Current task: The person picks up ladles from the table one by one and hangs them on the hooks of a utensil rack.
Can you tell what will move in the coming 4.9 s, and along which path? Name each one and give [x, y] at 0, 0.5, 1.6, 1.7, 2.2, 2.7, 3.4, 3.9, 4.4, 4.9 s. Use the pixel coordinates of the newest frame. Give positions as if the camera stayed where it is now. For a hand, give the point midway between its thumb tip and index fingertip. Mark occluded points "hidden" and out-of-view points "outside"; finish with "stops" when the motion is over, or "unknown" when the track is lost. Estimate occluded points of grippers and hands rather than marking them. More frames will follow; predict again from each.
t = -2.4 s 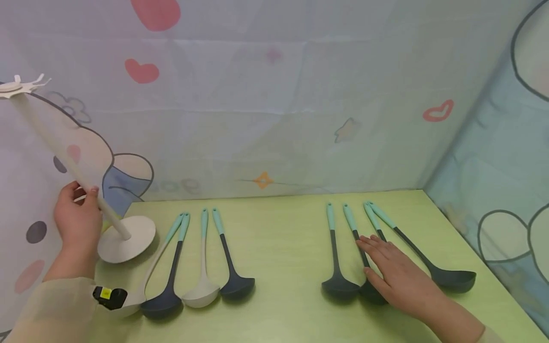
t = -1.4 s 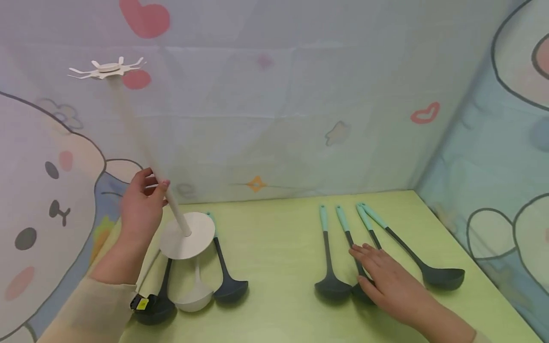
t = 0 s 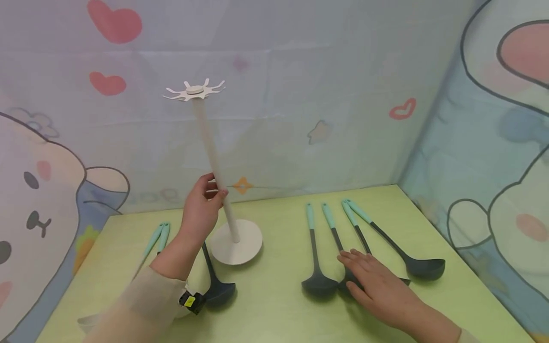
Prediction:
white utensil rack: [217, 171] [228, 184] [234, 183] stops
black ladle with mint handle: [390, 242] [390, 242] [390, 242] [390, 242] [390, 242] [390, 242] [390, 242] [386, 236] [386, 236] [385, 231]
left hand: [235, 181] [244, 187] [249, 188] stops
right hand: [343, 263] [344, 263] [346, 248] [346, 243] [353, 211] [362, 201] [368, 209] [367, 212] [367, 211] [365, 201]

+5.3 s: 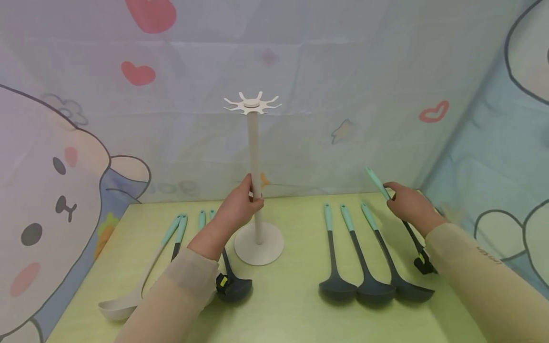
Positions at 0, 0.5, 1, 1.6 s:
black ladle with mint handle: [407, 227] [384, 205] [353, 194] [332, 178]
right hand: [385, 191] [366, 171] [342, 161] [327, 149]

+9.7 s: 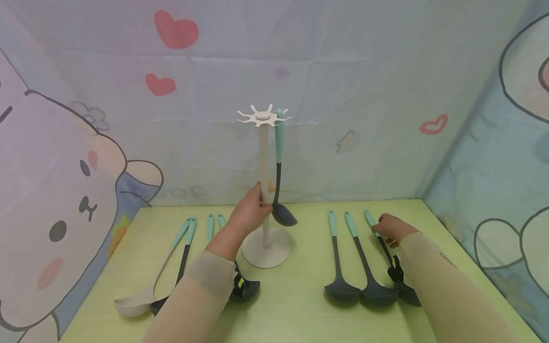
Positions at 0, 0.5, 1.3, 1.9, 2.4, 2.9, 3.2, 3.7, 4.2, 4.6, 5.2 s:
black ladle with mint handle: [388, 253] [388, 254] [389, 254] [389, 254] [389, 248] [384, 240] [376, 234] [361, 225] [348, 215] [337, 213] [329, 208]
right hand: [376, 222] [376, 225] [376, 226] [375, 222] [372, 211] [367, 201] [362, 193] [351, 184] [340, 178] [329, 175] [321, 171]

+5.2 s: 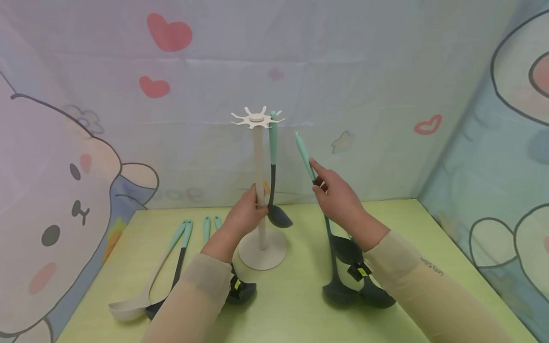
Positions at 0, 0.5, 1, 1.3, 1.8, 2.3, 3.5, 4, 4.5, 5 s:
black ladle with mint handle: [324, 210] [318, 202] [311, 198] [308, 196] [306, 196] [301, 196] [282, 193] [279, 189] [278, 186] [277, 184]
right hand: [316, 173] [312, 168] [309, 166] [306, 166] [304, 166] [299, 166] [288, 168] [285, 173] [285, 177] [286, 182]

